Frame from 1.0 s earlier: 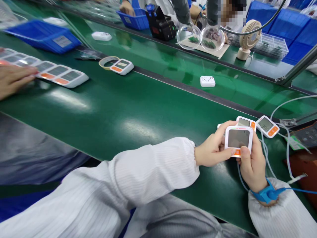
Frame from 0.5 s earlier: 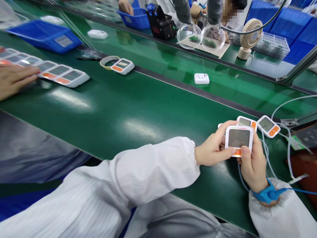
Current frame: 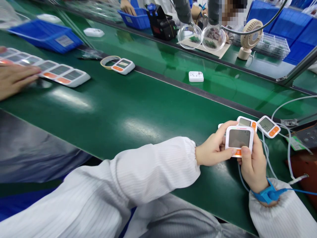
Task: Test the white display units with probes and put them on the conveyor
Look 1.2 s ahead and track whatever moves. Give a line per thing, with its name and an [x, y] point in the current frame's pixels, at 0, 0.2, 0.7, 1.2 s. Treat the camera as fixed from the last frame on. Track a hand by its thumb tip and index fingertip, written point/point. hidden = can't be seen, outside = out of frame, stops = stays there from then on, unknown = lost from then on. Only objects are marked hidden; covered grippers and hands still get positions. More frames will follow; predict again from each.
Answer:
white display unit with orange buttons: [239, 141] [239, 142] [238, 142] [271, 133]
bunch of translucent probe tubes: [266, 155] [266, 155] [266, 155] [257, 168]
left hand: [239, 153]/[239, 125] [239, 152]/[239, 125] [237, 153]/[237, 125] [231, 133]/[236, 118]
right hand: [243, 147]/[250, 127] [242, 147]/[249, 127] [240, 148]/[250, 128] [265, 140]/[280, 125]

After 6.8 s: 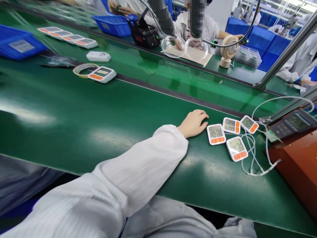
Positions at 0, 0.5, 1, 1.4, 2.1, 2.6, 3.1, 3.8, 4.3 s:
white display unit with orange buttons: [216, 134] [217, 134] [218, 133] [224, 141] [226, 137] [225, 137] [224, 137] [223, 136] [208, 116]
left hand: [207, 122]/[208, 119] [222, 138]/[219, 121] [219, 146]/[224, 121] [226, 155]/[234, 127] [228, 149]/[230, 136] [229, 149]/[227, 137] [228, 150]/[227, 137] [227, 148]/[226, 135] [210, 123]/[209, 116]

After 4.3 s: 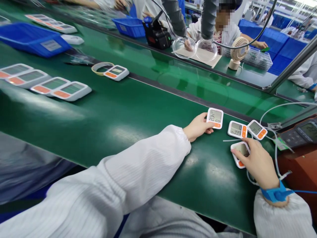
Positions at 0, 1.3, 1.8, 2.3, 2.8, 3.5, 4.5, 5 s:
white display unit with orange buttons: [241, 154] [228, 140] [217, 117] [203, 109] [204, 112] stops
white display unit with orange buttons: [237, 130] [237, 130] [237, 130] [237, 130] [236, 130] [222, 136] [187, 95] [190, 105]
bunch of translucent probe tubes: [252, 177] [255, 148] [249, 153] [251, 151] [251, 151] [236, 166] [230, 149] [230, 149]
left hand: [216, 125]/[215, 119] [230, 146]/[230, 140] [220, 125]/[218, 116] [200, 109]/[200, 108] [225, 146]/[225, 146] [225, 125]/[227, 134] [188, 100]/[188, 91] [216, 120]/[218, 121]
right hand: [234, 147]/[241, 140] [235, 144]/[231, 140] [226, 150]/[223, 147] [235, 144]/[232, 143] [231, 134]/[241, 118] [234, 138]/[227, 135] [248, 132]/[251, 124] [243, 131]/[261, 122]

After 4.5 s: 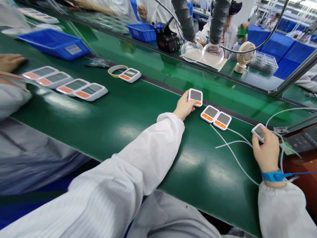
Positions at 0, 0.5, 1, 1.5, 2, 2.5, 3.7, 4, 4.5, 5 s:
white display unit with orange buttons: [222, 120] [222, 120] [222, 120] [222, 120] [222, 120] [222, 120] [222, 120] [222, 120] [230, 120] [237, 103]
white display unit with orange buttons: [195, 97] [199, 108] [199, 108] [199, 108] [199, 108] [199, 108] [207, 92] [221, 87] [191, 71] [191, 71]
white display unit with orange buttons: [261, 133] [258, 131] [227, 135] [227, 139] [224, 122] [186, 97] [207, 82] [211, 80] [181, 67] [181, 67]
bunch of translucent probe tubes: [235, 151] [235, 151] [254, 153] [256, 159] [242, 160] [234, 166] [228, 161] stops
left hand: [196, 102]/[196, 94] [223, 122]/[225, 123] [231, 124]/[231, 134] [238, 149]/[235, 144] [229, 133]/[227, 121] [181, 92]/[183, 99] [206, 100]/[203, 87] [219, 94]/[215, 84] [231, 125]/[222, 110] [229, 112]/[227, 98]
right hand: [254, 135]/[257, 127] [249, 134]/[266, 125] [235, 143]/[232, 136] [238, 142]/[234, 142] [238, 137]/[241, 129] [225, 145]/[226, 151] [222, 144]/[223, 149] stops

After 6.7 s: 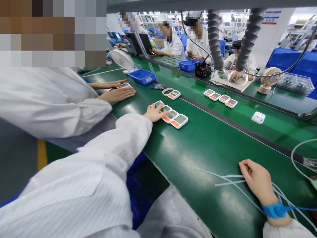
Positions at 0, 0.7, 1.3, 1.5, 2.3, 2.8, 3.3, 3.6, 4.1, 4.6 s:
white display unit with orange buttons: [179, 120] [217, 130] [244, 144] [241, 145] [246, 153] [246, 153] [246, 154] [247, 154] [247, 154] [246, 151]
white display unit with orange buttons: [171, 116] [207, 124] [211, 127] stops
white display unit with orange buttons: [165, 110] [200, 118] stops
white display unit with orange buttons: [158, 106] [191, 112] [195, 113] stops
bunch of translucent probe tubes: [238, 181] [238, 181] [238, 181] [238, 181] [249, 178] stops
left hand: [171, 112]/[163, 104] [215, 131]/[206, 117] [249, 148]/[249, 133] [249, 145]/[249, 135] [253, 145]/[257, 148] [255, 147]/[258, 148] [254, 149]/[257, 148] [253, 152]/[256, 148] [253, 150]/[257, 147] [250, 148]/[250, 140]
right hand: [241, 162]/[241, 169] [241, 162]/[241, 168] [238, 167]/[236, 169] [236, 171]/[237, 171] [254, 159]/[252, 160] [253, 160]/[250, 162] [252, 160]/[250, 164] [252, 161]/[250, 164] [253, 161]/[251, 164] [254, 160]/[253, 156]

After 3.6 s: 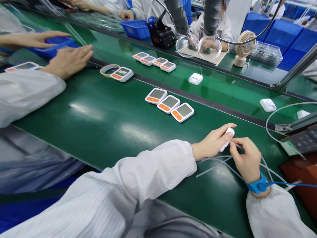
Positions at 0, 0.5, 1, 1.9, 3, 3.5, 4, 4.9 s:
white display unit with orange buttons: [227, 139] [227, 139] [225, 135] [234, 135] [234, 135] [234, 134] [234, 134] [250, 130]
left hand: [233, 132]/[236, 127] [233, 130]/[237, 125] [230, 128]/[230, 119] [236, 144]/[235, 121] [236, 145]/[234, 122] [236, 144]/[234, 122] [236, 144]/[234, 122] [235, 145]/[237, 132]
right hand: [232, 141]/[231, 145] [233, 141]/[232, 144] [234, 140]/[233, 136] [238, 137]/[241, 125] [237, 137]/[241, 126] [237, 137]/[241, 125] [237, 137]/[241, 125] [252, 134]/[257, 126]

